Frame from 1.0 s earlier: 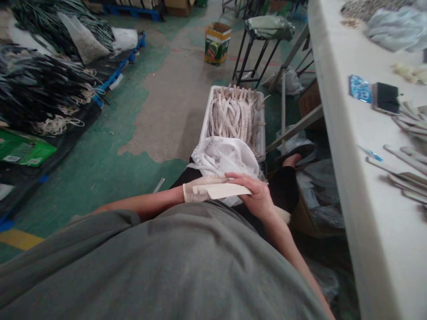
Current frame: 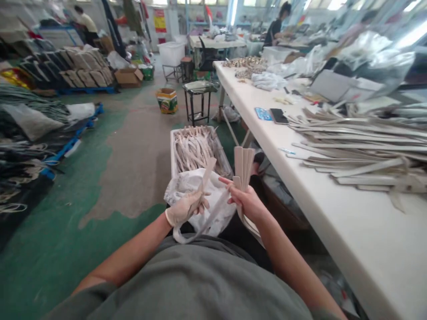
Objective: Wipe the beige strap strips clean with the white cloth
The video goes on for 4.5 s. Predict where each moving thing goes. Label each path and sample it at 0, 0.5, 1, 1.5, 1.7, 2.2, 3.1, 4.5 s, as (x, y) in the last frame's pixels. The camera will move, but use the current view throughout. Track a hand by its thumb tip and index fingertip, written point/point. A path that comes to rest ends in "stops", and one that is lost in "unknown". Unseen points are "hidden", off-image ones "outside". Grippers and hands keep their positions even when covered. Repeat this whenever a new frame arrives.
bundle of beige straps: (243, 173) (243, 183) (297, 209) (253, 181) (257, 195) (257, 198) (230, 177) (223, 163)
beige strap: (197, 233) (224, 210) (217, 213) (184, 117) (184, 152) stops
white cloth bag: (197, 197) (197, 197) (197, 197) (197, 197) (211, 195) (208, 197) (202, 200) (201, 197)
left hand: (202, 191)/(208, 196) (229, 215)/(228, 221) (205, 174)/(206, 180) (198, 140)/(196, 145) (202, 191)/(196, 195) (205, 214)/(200, 217) (207, 186)/(198, 189) (229, 199)/(226, 196)
right hand: (227, 186)/(220, 183) (232, 189)/(229, 192) (287, 210)/(285, 214) (244, 187)/(243, 186) (245, 203)/(242, 204) (242, 207)/(240, 208) (217, 193)/(220, 192) (218, 173)/(221, 175)

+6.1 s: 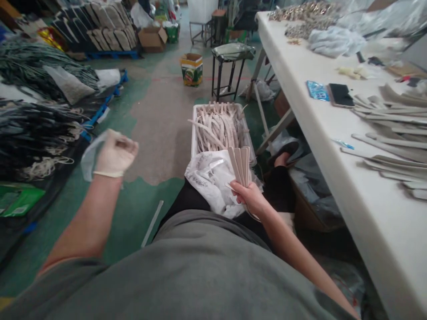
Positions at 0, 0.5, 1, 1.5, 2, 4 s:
bundle of beige straps: (242, 169) (228, 176) (214, 180) (209, 182) (224, 182) (220, 195)
beige strap: hidden (218, 192) (216, 190) (212, 192) (212, 188) (207, 193)
translucent white sleeve: (90, 156) (186, 181) (186, 187) (181, 184) (178, 182) (187, 184)
left hand: (110, 133)/(118, 139) (202, 180)/(204, 183) (211, 185)/(211, 188) (206, 185)/(206, 188) (199, 179)/(199, 182) (214, 186)/(220, 187)
right hand: (230, 181)/(234, 190) (222, 189)/(220, 185) (218, 189)/(215, 183) (216, 191)/(226, 201) (216, 190)/(225, 201) (222, 194)/(213, 194)

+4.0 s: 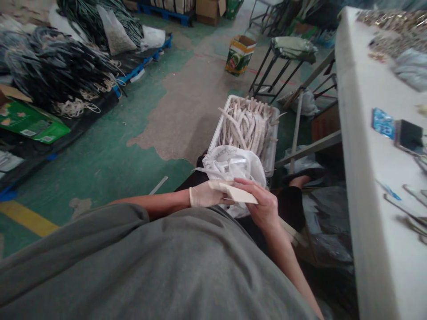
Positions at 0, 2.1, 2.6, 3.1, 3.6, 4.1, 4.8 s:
bundle of beige straps: (239, 194) (333, 229) (305, 196) (285, 194) (283, 171) (280, 174) (269, 181)
beige strap: (222, 187) (260, 183) (267, 133) hidden hidden hidden hidden
white cloth bag: (234, 173) (234, 173) (234, 173) (248, 184) (240, 176) stops
translucent white sleeve: (207, 172) (256, 166) hidden hidden hidden hidden hidden
translucent white sleeve: hidden hidden hidden hidden (283, 132) (262, 174) (249, 191)
left hand: (233, 183)/(238, 186) (283, 117)/(273, 126) (242, 152)/(233, 153) (252, 169)/(242, 169) (283, 134)/(270, 140) (261, 200)/(247, 197) (247, 202)/(235, 203)
right hand: (241, 194)/(231, 190) (318, 221)/(309, 221) (288, 195)/(279, 193) (267, 198)/(262, 193) (260, 179)/(254, 181) (264, 176)/(257, 178) (250, 189)/(250, 192)

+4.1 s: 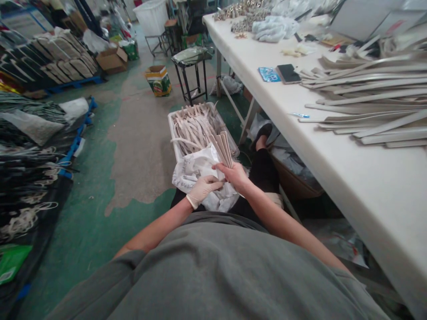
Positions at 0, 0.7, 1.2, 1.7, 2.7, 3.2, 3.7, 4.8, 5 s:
bundle of beige straps: (225, 153) (226, 163) (225, 166) (223, 169) (228, 165) (241, 174) (248, 190) (235, 180) (220, 176)
beige strap: hidden hidden hidden hidden hidden (229, 180) (228, 196) (224, 190) (193, 176)
translucent white sleeve: (215, 162) (218, 182) (217, 181) (215, 185) (218, 183) (215, 182) (214, 180) (217, 176) (151, 159)
left hand: (226, 182)/(219, 187) (219, 192)/(215, 199) (220, 192)/(210, 196) (216, 187)/(213, 192) (221, 191)/(216, 195) (214, 181)/(211, 181) (213, 170)/(211, 172) (227, 182)/(224, 183) (176, 167)/(172, 165)
right hand: (216, 164)/(215, 168) (218, 179)/(220, 181) (217, 179)/(217, 184) (217, 184)/(217, 185) (218, 177)/(218, 182) (233, 186)/(230, 194) (237, 209)/(239, 223) (227, 196)/(229, 208) (216, 190)/(220, 203)

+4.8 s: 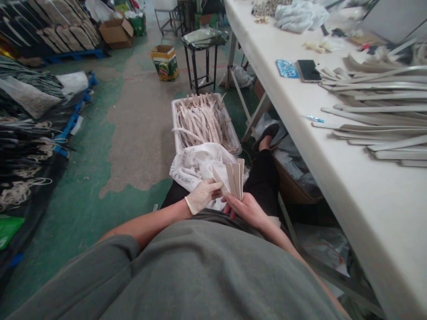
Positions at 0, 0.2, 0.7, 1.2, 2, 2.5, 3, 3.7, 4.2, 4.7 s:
bundle of beige straps: (236, 180) (221, 175) (182, 185) (189, 177) (200, 179) (231, 163) (203, 193) (259, 170) (250, 123) (309, 148)
beige strap: (223, 189) (193, 171) (162, 189) (174, 184) (190, 186) (198, 186) (190, 194) (184, 208) (226, 179) (241, 183)
translucent white sleeve: (218, 173) (149, 148) (133, 194) (144, 165) (171, 178) (166, 180) (164, 182) (184, 208) (226, 179) (241, 183)
left hand: (226, 181)/(223, 182) (175, 160)/(171, 158) (171, 189)/(170, 191) (178, 182)/(178, 184) (182, 179)/(183, 182) (178, 177)/(178, 179) (194, 188)/(196, 186) (148, 148)/(153, 144) (220, 180)/(225, 173) (234, 202)/(231, 205)
right hand: (225, 196)/(226, 208) (214, 189)/(217, 202) (182, 197)/(191, 206) (190, 191)/(201, 201) (197, 190)/(208, 200) (212, 180)/(208, 178) (201, 196)/(194, 197) (239, 186)/(234, 191) (227, 142)/(219, 145) (259, 159)/(249, 161)

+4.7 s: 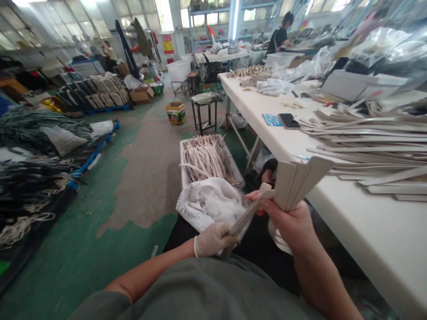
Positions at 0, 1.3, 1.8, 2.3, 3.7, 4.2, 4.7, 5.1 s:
bundle of beige straps: (294, 187) (255, 190) (252, 185) (249, 181) (234, 168) (256, 191) (311, 247) (266, 226)
beige strap: (246, 218) (204, 173) (197, 167) (202, 150) (199, 165) hidden hidden hidden
left hand: (241, 239)/(239, 244) (190, 151)/(189, 155) (191, 152)/(188, 151) (202, 151)/(198, 150) (199, 166)/(195, 161) (183, 194)/(180, 188) (206, 211)/(208, 210) (222, 219)/(218, 216)
right hand: (256, 196)/(249, 197) (235, 186)/(231, 185) unknown

